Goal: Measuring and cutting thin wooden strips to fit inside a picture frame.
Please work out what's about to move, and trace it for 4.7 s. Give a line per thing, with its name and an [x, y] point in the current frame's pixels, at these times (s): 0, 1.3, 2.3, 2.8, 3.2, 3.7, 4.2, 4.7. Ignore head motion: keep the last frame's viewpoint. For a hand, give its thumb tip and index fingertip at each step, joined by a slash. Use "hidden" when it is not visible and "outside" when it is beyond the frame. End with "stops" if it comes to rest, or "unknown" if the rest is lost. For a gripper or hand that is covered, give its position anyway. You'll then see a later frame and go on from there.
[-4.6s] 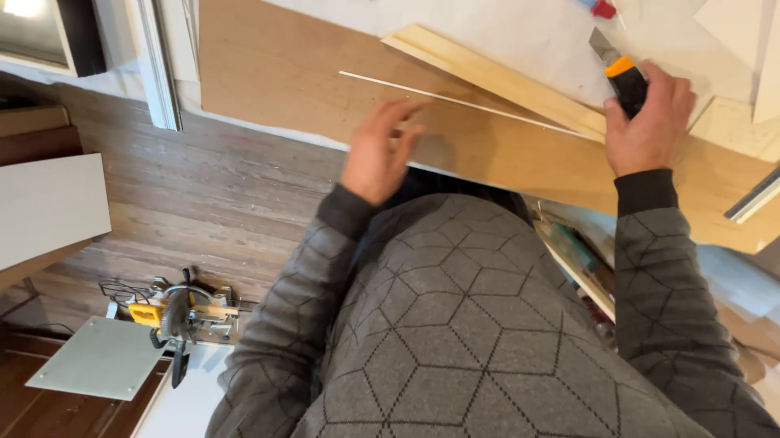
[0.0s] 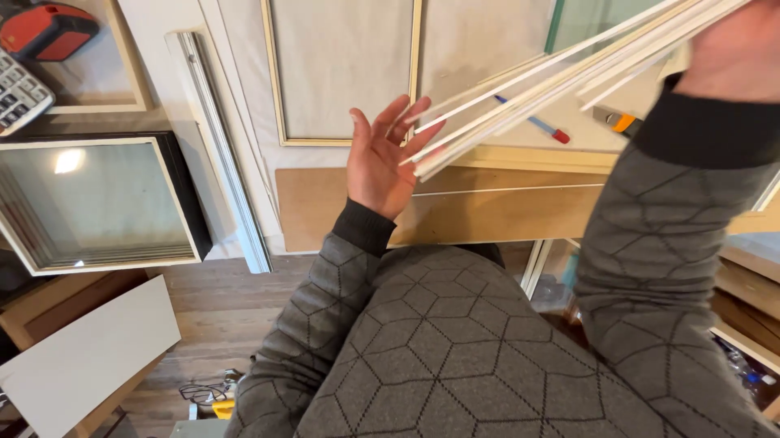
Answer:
thin wooden offcuts: hidden [470, 42] [470, 42] [470, 42] [470, 42] [474, 34] [555, 35] [698, 224]
left hand: [356, 111]/[415, 103] [375, 147]/[387, 138] [392, 135]/[394, 126] [391, 133]/[392, 124] [383, 132]/[385, 121] [400, 127]/[403, 118] [396, 128]/[399, 117] [380, 129]/[382, 118]

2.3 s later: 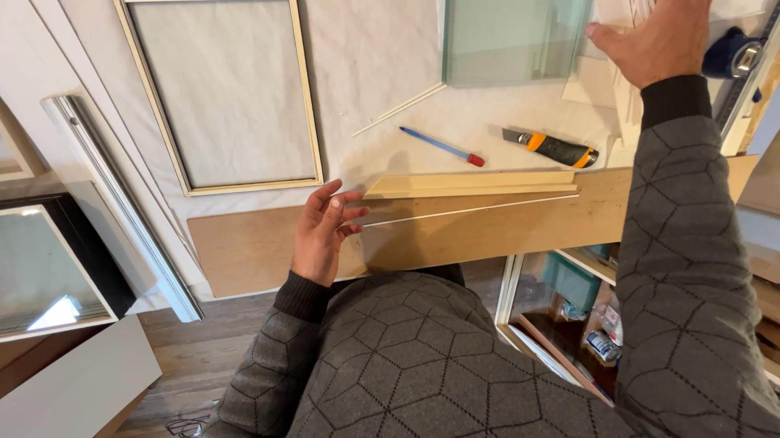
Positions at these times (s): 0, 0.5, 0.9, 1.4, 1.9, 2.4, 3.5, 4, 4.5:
thin wooden offcuts: [400, 108] [400, 108] [400, 108] [403, 103] [483, 100] [650, 242] hidden hidden hidden
left hand: [336, 200]/[340, 183] [334, 198]/[338, 182] [326, 197]/[330, 180] [342, 193]/[347, 178] [338, 195]/[343, 178] [323, 195]/[326, 180] [218, 177]/[205, 158] [204, 171]/[195, 150] [203, 169]/[194, 143]

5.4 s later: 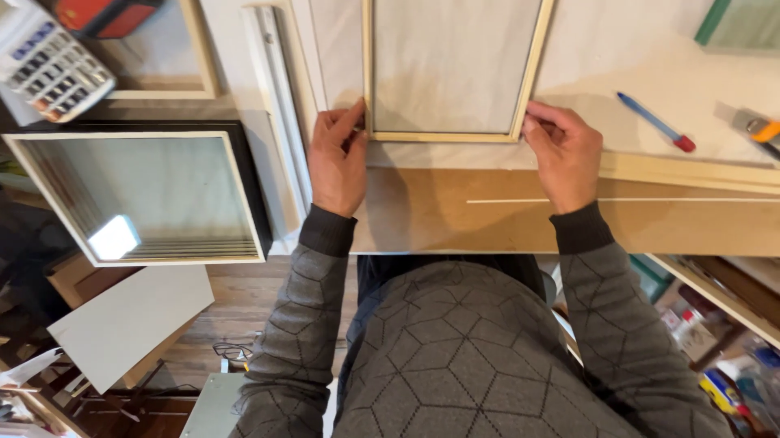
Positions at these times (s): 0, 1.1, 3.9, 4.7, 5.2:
black and orange utility knife: [762, 130] [762, 130] hidden outside [489, 139]
left hand: [363, 134]/[363, 102] [365, 140]/[364, 99] [366, 153]/[365, 117] [374, 151]/[373, 117] [365, 153]/[361, 125]
right hand: [528, 121]/[529, 105] [518, 128]/[532, 106] [681, 63]/[698, 67] outside [507, 150]/[511, 130]

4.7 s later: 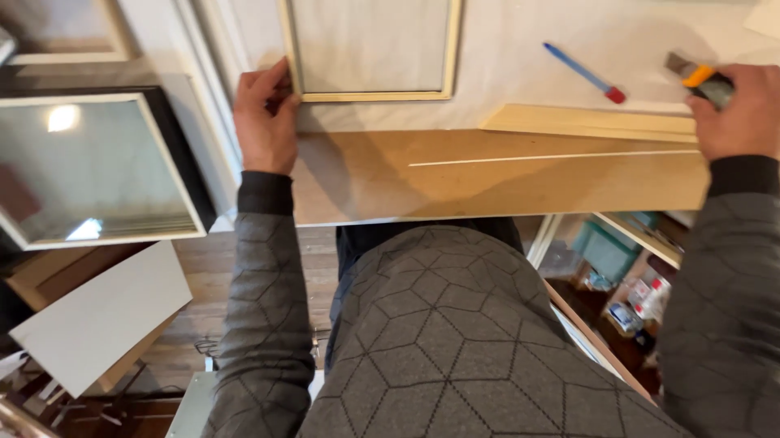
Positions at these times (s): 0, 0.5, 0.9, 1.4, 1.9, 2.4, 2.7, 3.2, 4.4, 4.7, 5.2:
black and orange utility knife: [704, 82] [384, 79] [304, 105] [317, 109] [298, 121] [312, 116] [399, 108] [541, 119] [396, 136] [337, 102] [376, 66]
short thin wooden strip: hidden hidden hidden hidden hidden hidden [233, 128] [418, 203] [409, 200] stops
left hand: [292, 98]/[284, 59] [280, 99]/[272, 68] [269, 91]/[257, 67] [247, 87]/[239, 82] [260, 92]/[244, 85] [256, 95]/[249, 92] [247, 133]/[248, 121] [347, 197]/[355, 194] [404, 108]/[421, 93] [359, 111]/[346, 86] [381, 96]/[360, 46]
right hand: [698, 104]/[723, 81] [416, 83]/[419, 62] [332, 109]/[337, 94] [345, 117]/[346, 97] [326, 128]/[330, 110] [340, 128]/[340, 106] [417, 114]/[418, 94] [554, 102]/[549, 101] [426, 119]/[396, 104] [423, 118]/[421, 132] [444, 57]/[451, 54]

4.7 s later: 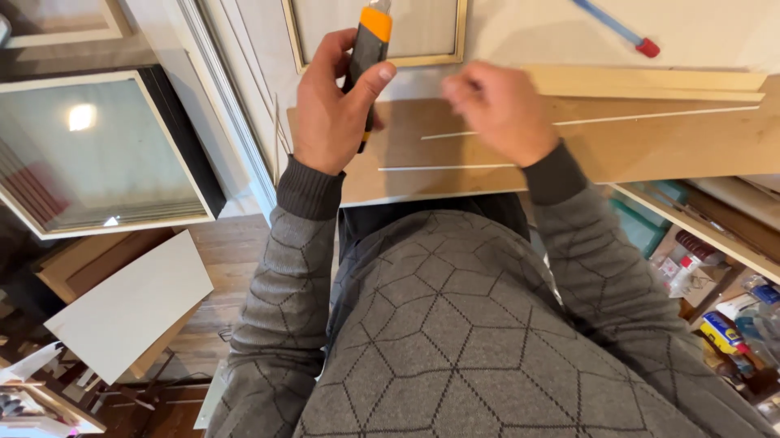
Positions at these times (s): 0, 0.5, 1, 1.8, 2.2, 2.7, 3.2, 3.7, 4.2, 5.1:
black and orange utility knife: [368, 61] [406, 22] [407, 25] [388, 21] [400, 25] [401, 28] [356, 38] [342, 151] [365, 176] [365, 176]
short thin wooden strip: [448, 168] [448, 168] [448, 168] [448, 168] [448, 168] [448, 168] [448, 168] [448, 168] [448, 168] [481, 201]
short thin wooden strip: hidden hidden hidden hidden hidden hidden hidden [481, 153] [480, 169] [475, 176]
left hand: [391, 70]/[376, 46] [411, 58]/[390, 2] [414, 54]/[396, 9] [399, 54]/[380, 4] [405, 58]/[392, 12] [407, 60]/[394, 14] [377, 63]/[355, 17] [345, 170]/[327, 140] [392, 186]/[387, 173] [411, 193]/[405, 190]
right hand: [458, 77]/[454, 96] [479, 10]/[487, 8] [467, 4]/outside [449, 10]/[469, 13] [445, 13]/[466, 12] [451, 12]/[469, 15] [493, 1]/[495, 3] [550, 150]/[540, 143] [544, 171]/[531, 166] [537, 174]/[531, 170]

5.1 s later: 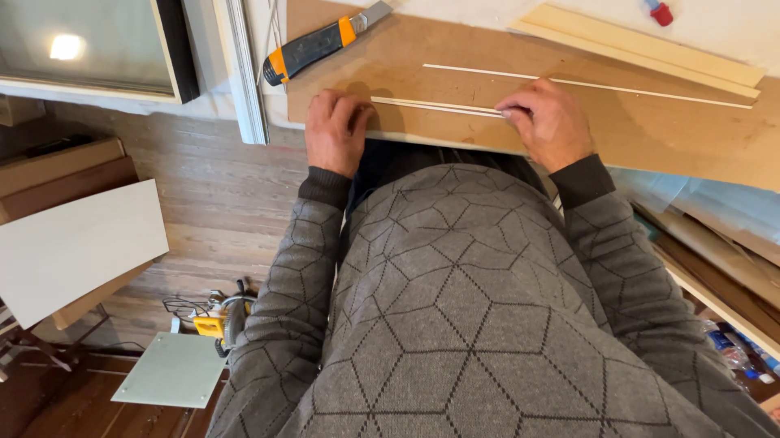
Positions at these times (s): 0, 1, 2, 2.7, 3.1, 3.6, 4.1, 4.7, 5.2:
short thin wooden strip: [439, 109] [439, 108] [443, 111] [447, 117] [444, 115] [436, 111] [377, 100] hidden hidden
short thin wooden strip: [441, 105] [438, 104] [443, 106] [446, 111] [444, 112] [436, 108] [377, 97] hidden hidden
wide mitred wooden moulding: [641, 50] [641, 50] [641, 50] [641, 50] [621, 53] [628, 55] [509, 115] [512, 120] [517, 120]
left hand: [369, 113]/[363, 106] [398, 135]/[407, 100] [399, 136]/[406, 101] [388, 127]/[401, 108] [391, 124]/[397, 111] [390, 125]/[394, 113] [398, 139]/[396, 125] [408, 154]/[418, 118] [388, 135]/[378, 108]
right hand: [506, 114]/[501, 110] [506, 112]/[501, 109] [516, 111]/[504, 106] [592, 80]/[598, 62] [600, 78]/[605, 54] [614, 79]/[606, 55] [492, 127]/[482, 113] [485, 130]/[472, 115] [486, 134]/[472, 120]

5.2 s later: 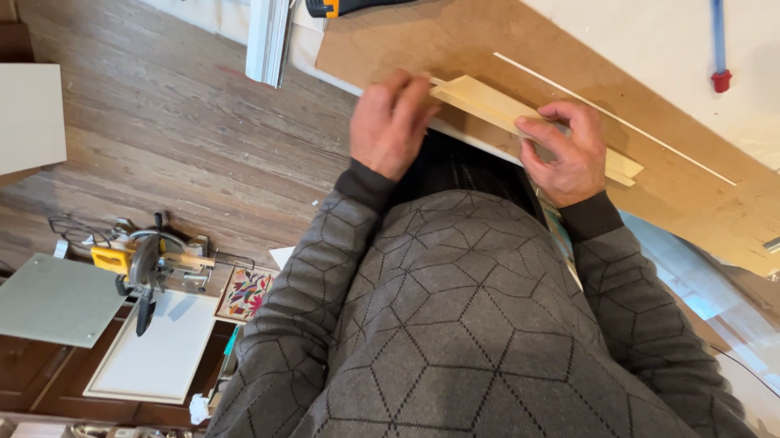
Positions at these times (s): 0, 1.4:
left hand: [429, 114]/[434, 81] [447, 95]/[423, 77]
right hand: [526, 140]/[522, 123] [579, 154]/[595, 130]

